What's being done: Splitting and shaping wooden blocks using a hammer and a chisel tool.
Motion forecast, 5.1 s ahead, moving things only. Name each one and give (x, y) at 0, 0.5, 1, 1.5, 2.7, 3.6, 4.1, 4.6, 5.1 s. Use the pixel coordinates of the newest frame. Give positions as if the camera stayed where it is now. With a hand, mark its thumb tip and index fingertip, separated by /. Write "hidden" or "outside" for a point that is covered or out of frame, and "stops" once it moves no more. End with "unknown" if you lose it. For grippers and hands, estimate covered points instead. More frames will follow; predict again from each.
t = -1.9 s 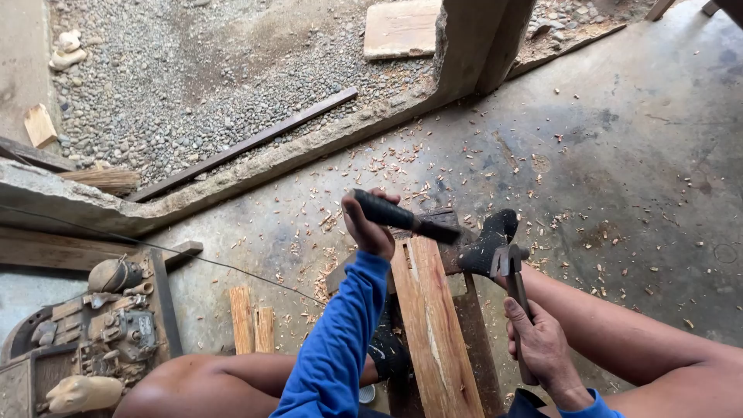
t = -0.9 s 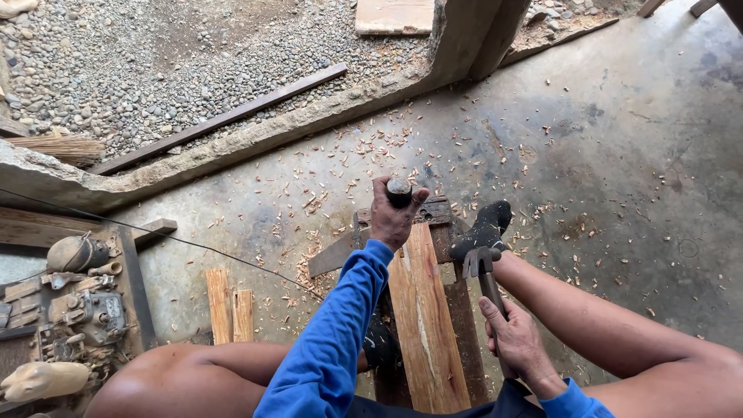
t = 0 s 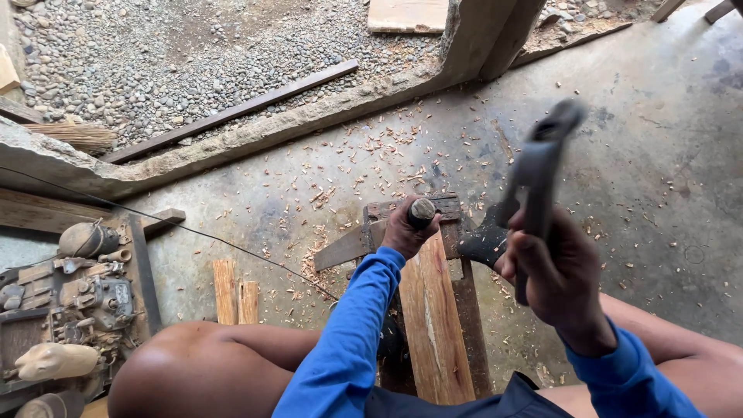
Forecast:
claw hammer: (537, 192) (421, 219) (433, 218) (494, 238) (477, 281) (471, 206) (452, 258) (510, 283) (486, 286)
black-handled wide chisel: (419, 216) (402, 218) (410, 217) (415, 219) (416, 227) (414, 230) (416, 224) (384, 183) (393, 207)
left hand: (439, 219)/(427, 205) (429, 224)/(418, 208) (428, 224)/(418, 206) (434, 220)/(423, 210) (435, 227)/(424, 216) (435, 232)/(425, 221) (437, 234)/(428, 218) (392, 175)/(374, 162) (416, 201)/(406, 201)
right hand: (525, 235)/(516, 225) (427, 248)/(454, 249) (433, 243)/(454, 240) (458, 256)/(468, 232) (473, 302)/(475, 317) (462, 245)/(463, 239) (453, 291)/(465, 286) (499, 300)/(496, 315) (481, 304)/(480, 320)

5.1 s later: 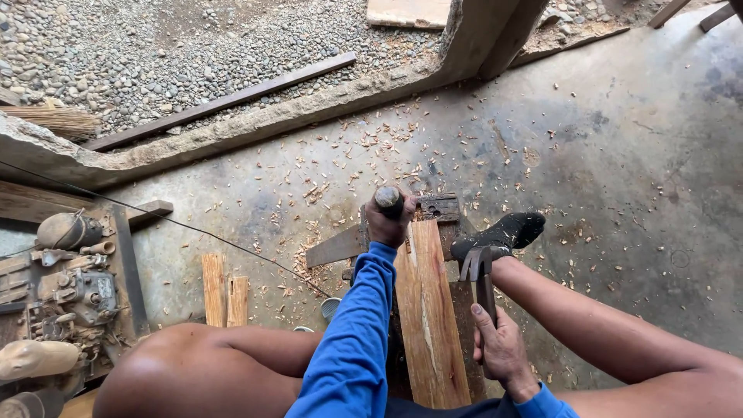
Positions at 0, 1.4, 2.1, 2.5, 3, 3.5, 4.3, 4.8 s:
claw hammer: (483, 288) (406, 229) (438, 212) (438, 223) (484, 259) (475, 267) (468, 261) (460, 249)
black-handled wide chisel: (390, 204) hidden (409, 218) (401, 213) (390, 206) (388, 219) (381, 225) (387, 231)
left hand: (414, 199)/(404, 199) (407, 209)/(402, 206) (428, 212)/(419, 202) (431, 209)/(420, 198) (415, 203)/(405, 200) (410, 214)/(402, 211) (404, 218)/(398, 216) (409, 222)/(402, 219)
right hand: (477, 307)/(475, 323) (420, 253)/(439, 241) (444, 242)/(467, 237) (444, 248)/(461, 241) (477, 282)/(489, 297) (468, 289)/(480, 303) (462, 285)/(473, 297) (455, 277)/(466, 286)

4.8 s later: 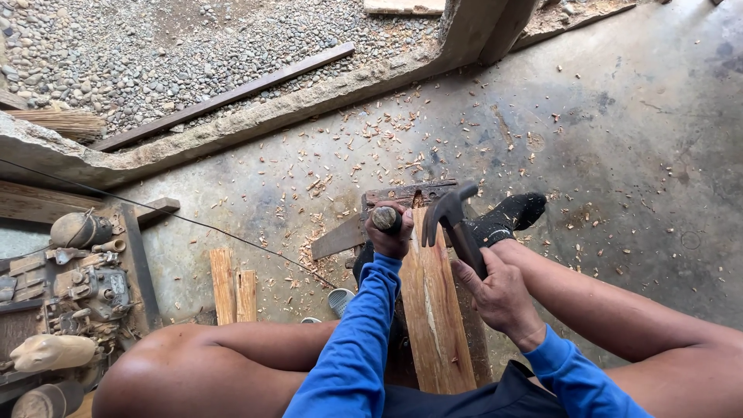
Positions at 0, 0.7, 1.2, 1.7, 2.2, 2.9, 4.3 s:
claw hammer: (459, 237) (439, 224) (466, 214) (481, 254) (562, 270) (524, 272) (494, 272)
black-handled wide chisel: (387, 222) hidden hidden (383, 188) (468, 206) (444, 232) (455, 245)
wooden-handled narrow chisel: hidden hidden hidden hidden (391, 369) (391, 369) (368, 121)
left hand: (408, 212)/(401, 209) (431, 221)/(424, 212) (433, 208)/(413, 196) (399, 180)/(389, 176) (475, 236)/(490, 216) (459, 292)/(467, 266) (383, 135)/(368, 122)
right hand: (454, 264)/(465, 273) (447, 262)/(467, 250) (458, 258)/(482, 234) (474, 280)/(482, 272) (543, 287)/(536, 300) (509, 293)/(505, 303) (485, 291)/(488, 299)

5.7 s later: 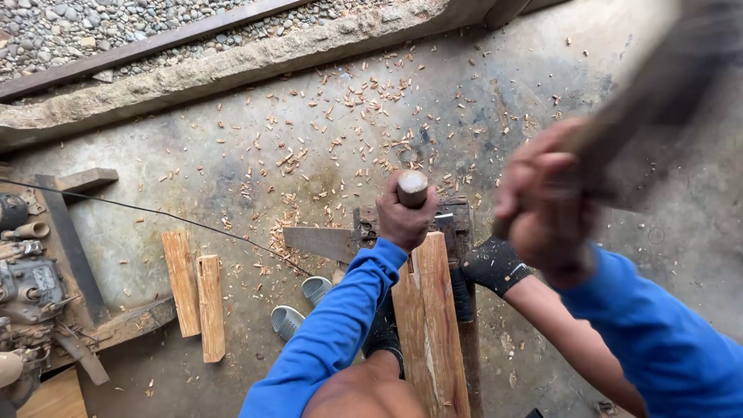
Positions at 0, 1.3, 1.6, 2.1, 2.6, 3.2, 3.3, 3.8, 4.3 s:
claw hammer: (627, 116) (416, 167) (489, 28) (496, 218) (511, 337) (495, 343) (494, 343) (495, 347) outside
wooden-handled narrow chisel: (411, 195) (383, 189) (388, 189) (367, 253) (429, 295) (455, 352) (467, 370) (443, 407) (468, 410)
left hand: (434, 188)/(420, 179) (420, 177)/(410, 176) (422, 177)/(413, 172) (414, 269)/(400, 256) (411, 261)/(411, 254) (415, 284)/(393, 248) (418, 303)/(403, 261) (420, 378)/(427, 365) (437, 364)/(451, 361)
right hand: (540, 182)/(522, 181) (421, 182)/(446, 180) (456, 58)/(459, 68) (489, 250)/(498, 266) (502, 358)/(499, 369) (486, 360)/(480, 365) (486, 361)/(480, 366) (489, 373)/(485, 371) outside

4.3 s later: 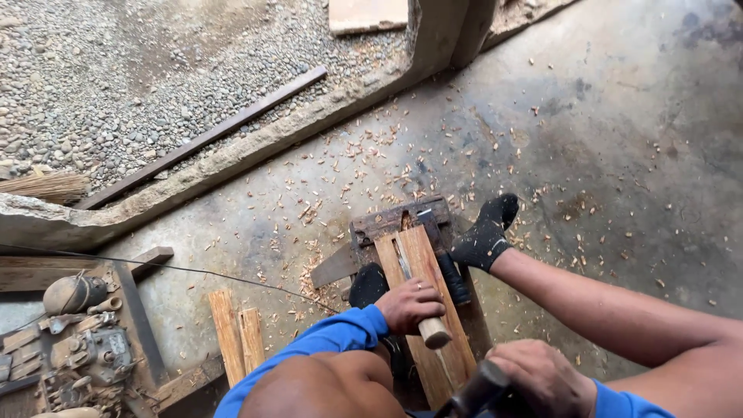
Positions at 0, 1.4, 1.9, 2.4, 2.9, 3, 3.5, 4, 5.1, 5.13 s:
claw hammer: (478, 390) (450, 355) (469, 397) (447, 351) (480, 320) (480, 312) (474, 288) (476, 293) (585, 162) (627, 237)
wooden-handled narrow chisel: (424, 308) (419, 308) (417, 305) (416, 300) (388, 227) (403, 243) (345, 224) (380, 222) (406, 225) (406, 224)
left hand: (434, 321)/(442, 313) (427, 322)/(436, 320) (423, 318)/(432, 315) (423, 311)/(433, 309) (405, 234)/(388, 214) (403, 250)/(401, 234) (374, 217)/(366, 211) (405, 219)/(396, 219) (425, 228)/(416, 219) (425, 228)/(416, 220)
right hand: (503, 389)/(492, 360) (476, 350)/(476, 333) (479, 368)/(477, 360) (471, 347)/(473, 334) (485, 340)/(497, 324) (485, 333)/(493, 314) (474, 308)/(481, 293) (476, 311)/(484, 300) (528, 238)/(509, 233) (539, 250)/(515, 233)

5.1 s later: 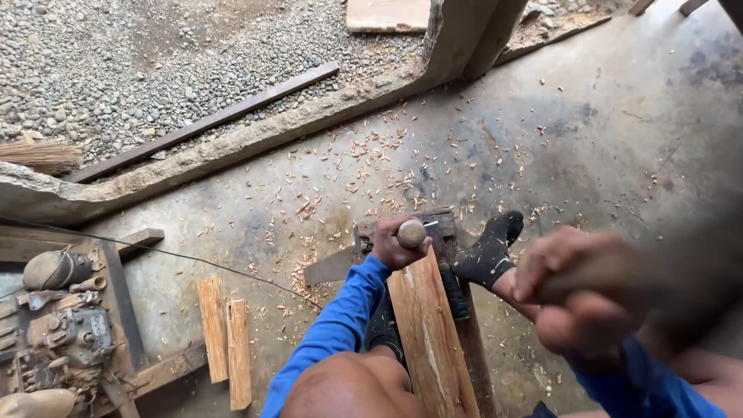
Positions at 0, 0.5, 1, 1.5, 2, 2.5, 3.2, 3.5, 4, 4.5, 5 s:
claw hammer: (650, 284) (465, 283) (491, 309) (480, 311) (476, 308) (472, 304) (467, 303) (466, 302) (467, 302) (466, 299) (586, 341)
wooden-handled narrow chisel: (409, 236) (409, 263) (405, 229) (389, 238) (392, 248) (401, 247) (400, 242) (403, 242) (404, 240) (386, 271) (409, 269)
left hand: (428, 242)/(419, 232) (431, 269)/(422, 256) (415, 250)/(421, 218) (419, 244)/(401, 228) (423, 255)/(407, 239) (430, 249)/(414, 242) (429, 244)/(412, 237) (430, 243)/(415, 236) (428, 240)/(417, 236) (412, 264)/(390, 249) (432, 270)/(423, 261)
right hand: (561, 288)/(533, 264) (459, 301)/(462, 312) (489, 325)/(488, 350) (481, 327)/(477, 347) (475, 325)/(472, 345) (470, 321)/(469, 341) (465, 319)/(465, 340) (465, 318)/(464, 338) (466, 321)/(466, 340) (464, 318)/(464, 338) (502, 355)/(493, 317)

